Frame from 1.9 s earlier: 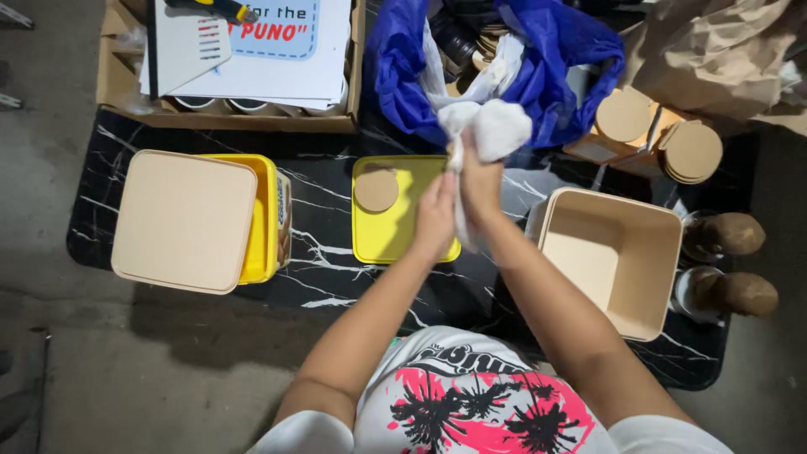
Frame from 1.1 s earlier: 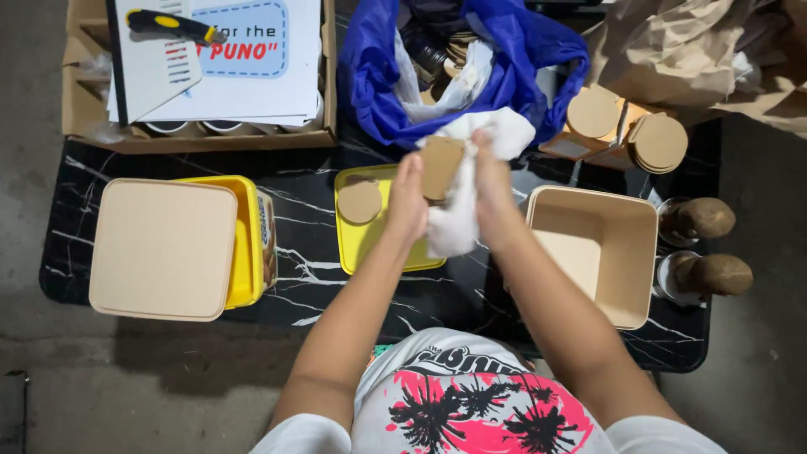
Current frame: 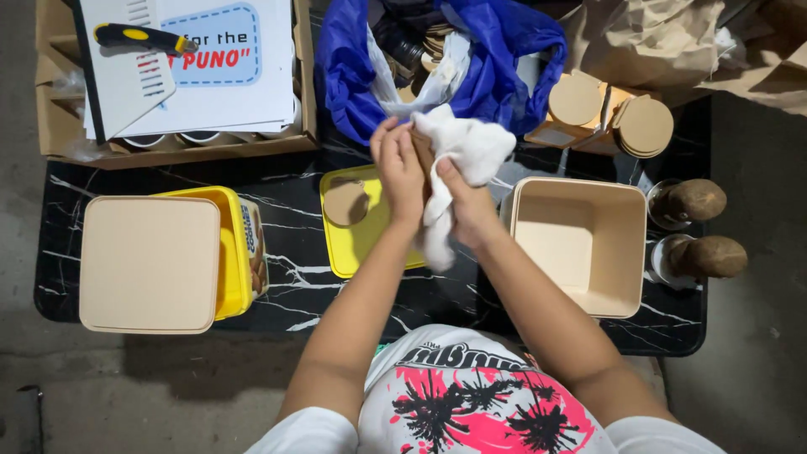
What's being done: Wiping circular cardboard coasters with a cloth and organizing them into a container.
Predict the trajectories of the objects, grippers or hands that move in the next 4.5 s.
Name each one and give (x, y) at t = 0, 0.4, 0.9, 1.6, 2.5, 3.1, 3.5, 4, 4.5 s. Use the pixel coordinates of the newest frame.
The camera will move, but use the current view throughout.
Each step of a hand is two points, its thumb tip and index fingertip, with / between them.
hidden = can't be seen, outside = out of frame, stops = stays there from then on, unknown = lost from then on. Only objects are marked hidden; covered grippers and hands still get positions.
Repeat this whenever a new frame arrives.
white cloth: (464, 158) (493, 146) (491, 177) (488, 181) (490, 198) (526, 201) (602, 210) (642, 221) (566, 114)
round cardboard coaster: (422, 154) (477, 169) (476, 174) (472, 202) (343, 186) (353, 192) (360, 196) stops
round cardboard coaster: (575, 100) (575, 100) (575, 100) (575, 100) (575, 100) (575, 100) (575, 100) (579, 99) (555, 111)
left hand: (412, 139)/(413, 133) (473, 185)/(469, 169) (466, 184)/(465, 174) (454, 184)/(446, 170) (374, 189)/(344, 171) (362, 182)/(352, 178) (522, 149)/(508, 137) (574, 135)/(554, 81) (528, 159)/(534, 141)
right hand: (452, 154)/(440, 147) (492, 121)/(484, 123) (502, 126)/(484, 134) (494, 122)/(474, 139) (511, 130)/(492, 138) (563, 135)/(540, 148) (664, 149)/(636, 158) (707, 162)/(674, 158) (545, 111)/(530, 119)

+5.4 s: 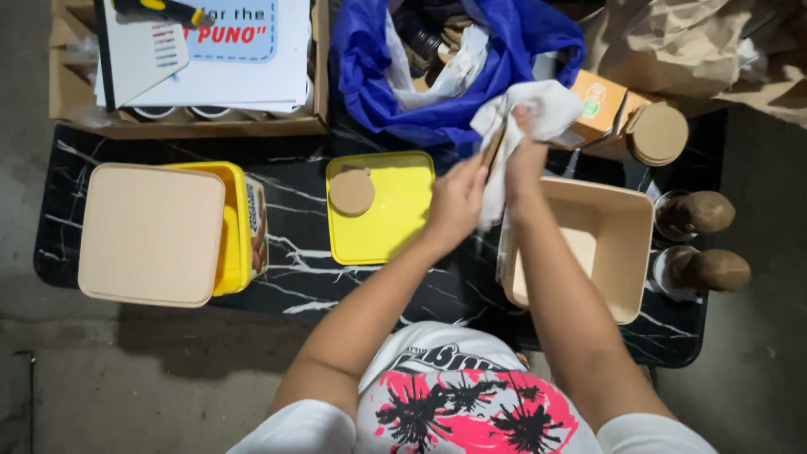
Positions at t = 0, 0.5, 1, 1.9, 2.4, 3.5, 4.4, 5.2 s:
white cloth: (523, 126) (510, 140) (512, 143) (549, 150) (541, 151) (473, 200) stops
stack of cardboard coasters: (352, 193) (352, 193) (352, 193) (352, 193) (345, 180) (425, 198) stops
round cardboard coaster: (493, 145) (469, 150) (476, 156) (347, 192) hidden hidden hidden hidden
left hand: (481, 170)/(482, 150) (463, 156)/(469, 154) (465, 147)/(468, 152) (333, 184)/(323, 187) (370, 209)/(346, 164) (448, 234)/(406, 159) (449, 236)/(409, 159) (454, 240)/(413, 160)
right hand: (524, 108)/(510, 113) (481, 133)/(477, 133) (513, 121)/(505, 120) (544, 130)/(549, 123) (534, 135)/(535, 127) (459, 210)/(445, 183) (459, 214)/(447, 183) (454, 219)/(446, 186)

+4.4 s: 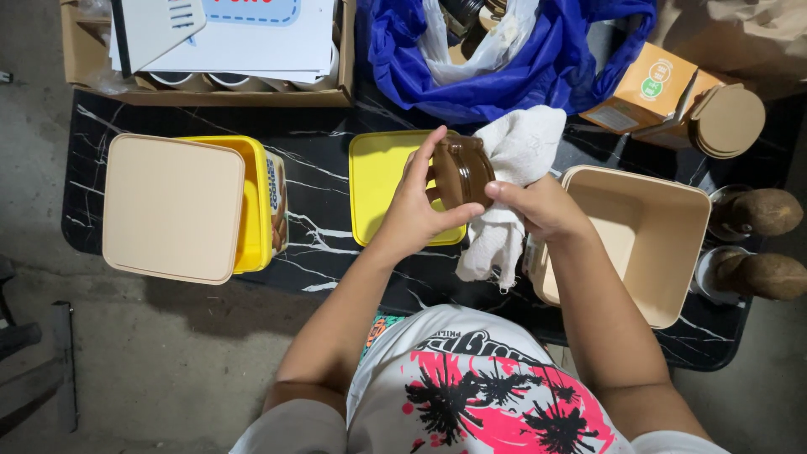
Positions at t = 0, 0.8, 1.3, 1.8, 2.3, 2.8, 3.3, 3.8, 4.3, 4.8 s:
white cloth: (509, 174) (512, 171) (513, 171) (516, 171) (500, 173) (545, 154) (575, 174) (745, 218) (760, 218) (666, 129)
stack of cardboard coasters: (462, 172) (460, 173) (460, 173) (464, 172) (447, 175) (370, 159) (384, 159) (377, 168) stops
left hand: (479, 212)/(442, 127) (484, 217)/(447, 128) (486, 222)/(447, 129) (485, 224)/(448, 132) (473, 218)/(433, 129) (399, 180)/(385, 125) (410, 185)/(382, 135) (703, 134)/(652, 115) (663, 114)/(648, 131) (641, 121)/(638, 109)
right hand: (492, 189)/(480, 156) (485, 195)/(479, 159) (483, 196)/(477, 160) (490, 193)/(486, 151) (474, 201)/(468, 161) (547, 147)/(542, 124) (613, 158)/(591, 138) outside/(797, 171) outside (646, 134)/(615, 131)

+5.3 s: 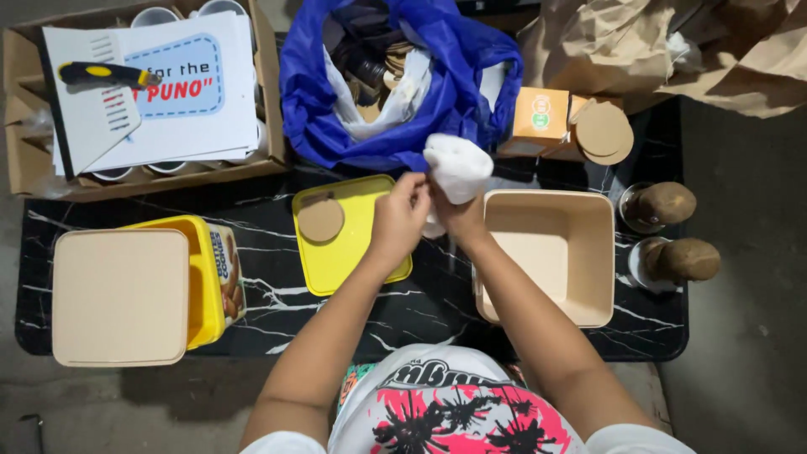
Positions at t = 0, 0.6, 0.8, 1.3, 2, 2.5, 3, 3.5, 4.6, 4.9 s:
white cloth: (456, 169) (458, 169) (453, 166) (444, 220) (462, 200) (456, 180) (447, 206) (466, 208) (490, 215) (496, 223)
round cardboard coaster: hidden hidden hidden (413, 207) (428, 196) (415, 171) (418, 186) (416, 199) (323, 213) (323, 216)
left hand: (428, 189)/(426, 180) (432, 211)/(433, 200) (432, 209)/(434, 196) (404, 177)/(408, 173) (418, 194)/(431, 189) (408, 186)/(415, 176) (405, 184)/(422, 183) (400, 204)/(410, 206) (356, 222)/(329, 185) (348, 227)/(330, 197)
right hand: (432, 180)/(437, 165) (438, 169)/(444, 155) (440, 166)/(443, 162) (436, 189)/(430, 185) (472, 152)/(459, 162) (454, 155)/(445, 161) (456, 167)/(431, 165) (467, 155)/(448, 167) (507, 160)/(480, 166) (545, 175)/(512, 175)

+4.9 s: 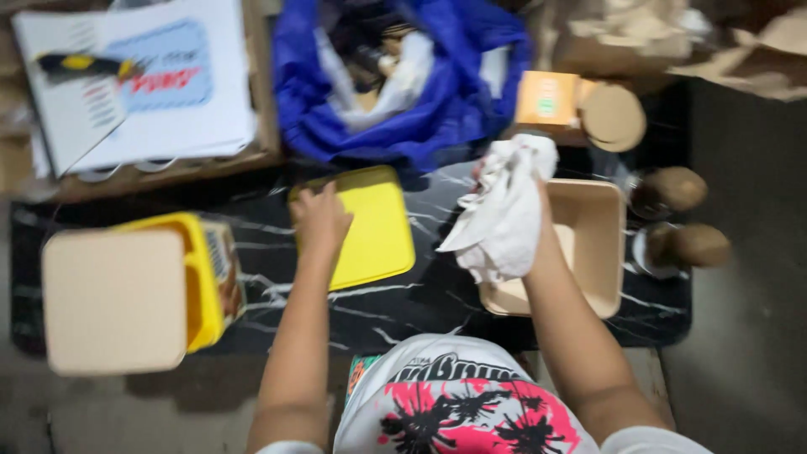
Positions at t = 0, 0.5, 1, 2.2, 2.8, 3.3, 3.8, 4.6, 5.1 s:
white cloth: (504, 209) (622, 233) (647, 236) (485, 163) (460, 159) (484, 178) (431, 204) (458, 220) (433, 235)
round cardboard coaster: (612, 113) (612, 113) (613, 115) (449, 163) (452, 172) (455, 180) (439, 183) (414, 189) (409, 163)
left hand: (350, 217)/(331, 186) (610, 146)/(585, 94) (605, 148)/(608, 79) (451, 199)/(450, 187) (433, 215)/(431, 210) (443, 215)/(446, 190) (408, 167)/(406, 141) (402, 164)/(410, 166) (381, 147)/(390, 142)
right hand: (555, 158)/(520, 160) (673, 190)/(633, 178) (693, 196)/(658, 186) (467, 161)/(465, 149) (439, 154)/(446, 144) (478, 138)/(465, 147) (426, 184)/(426, 172) (435, 174)/(435, 168) (422, 193)/(417, 188)

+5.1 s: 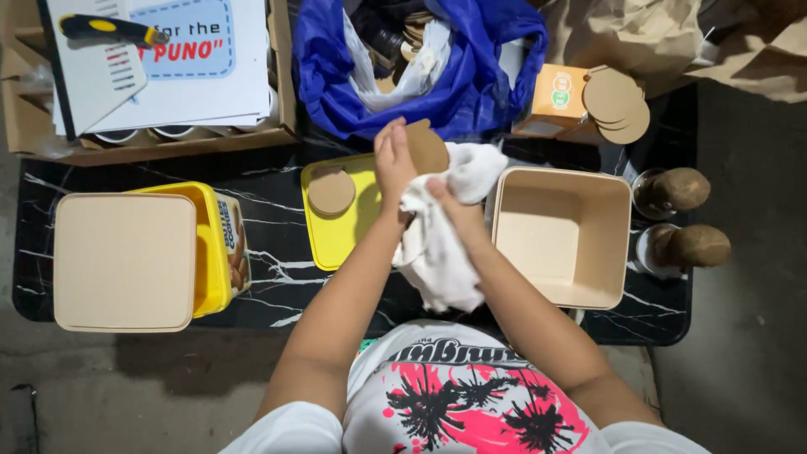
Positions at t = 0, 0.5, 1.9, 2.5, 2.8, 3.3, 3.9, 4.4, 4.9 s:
white cloth: (444, 221) (467, 198) (531, 212) (613, 227) (650, 244) (661, 234) (478, 155) (486, 194) (487, 199)
round cardboard coaster: (425, 149) hidden (336, 179) (336, 195) stops
left hand: (398, 132)/(406, 129) (452, 168)/(463, 157) (363, 191)/(334, 157) (523, 159)/(502, 148) (629, 125)/(584, 92) (595, 86)/(576, 80) (458, 180)/(460, 159) (459, 184)/(460, 164) (461, 174)/(462, 159)
right hand: (437, 178)/(431, 174) (458, 165)/(463, 141) (548, 141)/(520, 151) (663, 171)/(620, 154) (713, 194)/(661, 170) (689, 167)/(637, 167) (461, 138)/(466, 131) (490, 131)/(477, 146) (510, 138)/(490, 149)

